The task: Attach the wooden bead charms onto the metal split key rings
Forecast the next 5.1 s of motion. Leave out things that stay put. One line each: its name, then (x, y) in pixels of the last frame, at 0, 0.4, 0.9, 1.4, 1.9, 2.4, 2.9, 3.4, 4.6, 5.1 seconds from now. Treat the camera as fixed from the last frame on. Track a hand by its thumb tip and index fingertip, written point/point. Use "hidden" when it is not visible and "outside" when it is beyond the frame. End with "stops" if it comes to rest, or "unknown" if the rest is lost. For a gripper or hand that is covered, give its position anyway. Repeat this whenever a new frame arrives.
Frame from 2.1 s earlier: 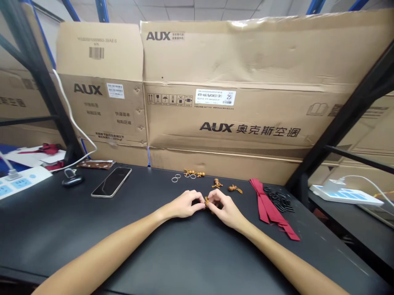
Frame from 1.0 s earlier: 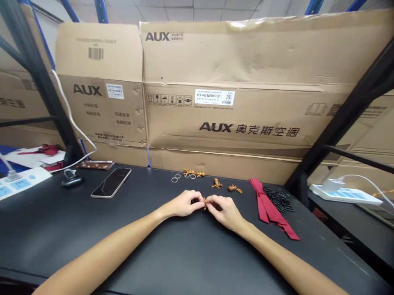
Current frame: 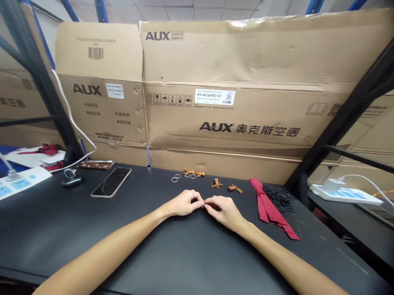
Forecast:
wooden bead charm: (209, 205) (209, 205) (211, 204) (212, 203) (213, 203) (213, 205) (212, 204) (212, 206) (200, 176) (200, 176)
metal split key ring: hidden hidden hidden (202, 201) (204, 201) (204, 205) (203, 202) hidden (193, 177) (193, 177)
left hand: (205, 202)/(204, 206) (204, 202)/(204, 206) (206, 204)/(204, 208) (200, 205)/(199, 203) (203, 206)/(203, 207) (205, 209)/(203, 207) (203, 204)/(203, 207) (202, 204)/(202, 207) (199, 201)/(199, 191) (199, 205)/(199, 191)
right hand: (206, 205)/(203, 206) (206, 205)/(204, 206) (207, 204)/(206, 207) (208, 202)/(209, 204) (209, 201)/(209, 205) (208, 202)/(207, 205) (208, 202)/(208, 205) (206, 204)/(205, 207) (204, 209)/(201, 194) (203, 211)/(200, 193)

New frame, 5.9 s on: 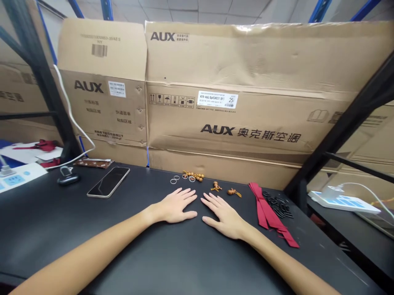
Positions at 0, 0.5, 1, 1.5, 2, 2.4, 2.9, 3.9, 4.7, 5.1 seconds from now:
wooden bead charm: (234, 193) (224, 195) (212, 197) (211, 206) (208, 208) (209, 208) (209, 210) (210, 211) (208, 213) (208, 210)
metal split key ring: (174, 181) (175, 181) (197, 199) (198, 203) (196, 206) (196, 207) (200, 207) (203, 210) (202, 213) (204, 210)
left hand: (197, 215)/(199, 197) (183, 192)/(174, 181) (194, 208)/(196, 200) (195, 210)/(200, 205) (196, 207)/(193, 208) (195, 209)/(193, 209) (198, 206)/(199, 211) (203, 210)/(201, 215) (201, 213)/(200, 215) (201, 213)/(202, 215)
right hand: (205, 220)/(200, 199) (224, 196)/(227, 187) (212, 213)/(206, 209) (215, 207)/(210, 207) (213, 209)/(208, 207) (209, 208)/(208, 209) (208, 208)/(210, 214) (206, 211)/(208, 215) (208, 213)/(208, 215) (208, 209)/(208, 214)

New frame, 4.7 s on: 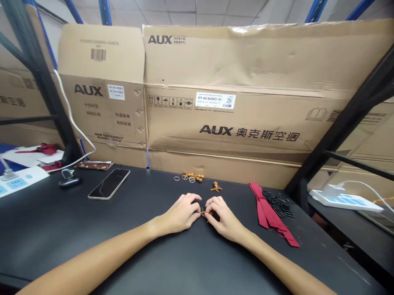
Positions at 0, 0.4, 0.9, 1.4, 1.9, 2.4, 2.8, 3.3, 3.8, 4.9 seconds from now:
wooden bead charm: (207, 214) (208, 210) (207, 210) (206, 212) (207, 210) (200, 197) (194, 180) stops
metal split key ring: (201, 213) (203, 210) (202, 211) (202, 212) (203, 215) (193, 195) (186, 182) stops
wooden bead charm: (216, 187) (216, 187) (216, 187) (216, 187) (216, 187) (216, 187) (216, 187) (216, 187) (214, 188) (202, 189)
metal split key ring: (177, 179) (177, 179) (177, 179) (177, 179) (177, 179) (177, 179) (177, 179) (177, 179) hidden (198, 205)
left hand: (200, 214)/(200, 215) (201, 214)/(202, 216) (202, 216)/(201, 216) (203, 218)/(202, 216) (202, 217)/(203, 220) (200, 215)/(198, 208) (194, 213)/(196, 199) (193, 211)/(196, 198) (187, 194)/(184, 181) (197, 205)/(202, 207)
right hand: (207, 213)/(207, 216) (208, 210)/(208, 214) (208, 210)/(207, 213) (207, 212)/(205, 213) (208, 209)/(206, 210) (205, 216)/(202, 208) (205, 220)/(200, 202) (205, 219)/(201, 202) (213, 201)/(211, 188) (211, 203)/(204, 189)

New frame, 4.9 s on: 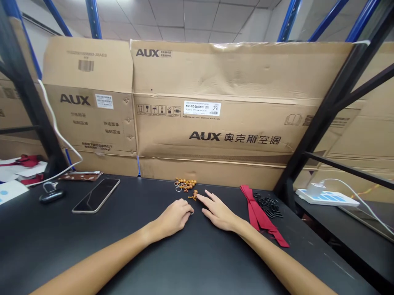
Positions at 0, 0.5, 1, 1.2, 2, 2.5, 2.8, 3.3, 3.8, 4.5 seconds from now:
wooden bead charm: (194, 196) (201, 205) (203, 211) (203, 213) (204, 213) (205, 212) (204, 214) (204, 215) stops
metal split key ring: (190, 213) (191, 210) (196, 211) (197, 215) (196, 215) (197, 218) (197, 219) (198, 220) (197, 218) (197, 215)
left hand: (190, 212)/(195, 214) (190, 212)/(192, 216) (193, 214)/(198, 214) (192, 215)/(196, 218) (191, 215)/(195, 213) (197, 223)/(196, 221) (198, 221)/(193, 223) (199, 225)/(195, 223) (193, 217)/(194, 221) (195, 213)/(195, 220)
right hand: (204, 210)/(196, 195) (207, 209)/(199, 209) (209, 212)/(196, 204) (207, 212)/(198, 209) (206, 211)/(200, 211) (207, 210)/(201, 208) (207, 211)/(201, 211) (205, 215)/(200, 213) (205, 215)/(201, 213) (203, 219)/(201, 217)

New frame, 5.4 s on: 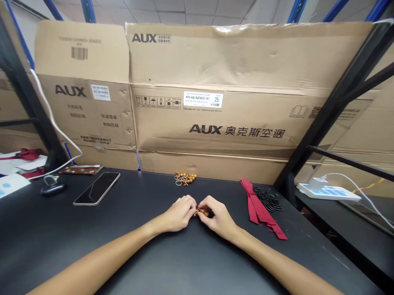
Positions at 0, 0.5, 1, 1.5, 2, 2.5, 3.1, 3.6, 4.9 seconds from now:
left hand: (195, 208)/(194, 214) (195, 209)/(195, 215) (196, 207)/(196, 214) (196, 207)/(196, 214) (196, 206)/(196, 213) (196, 207)/(196, 214) (197, 208)/(196, 215) (198, 217)/(194, 217) (195, 212)/(196, 215)

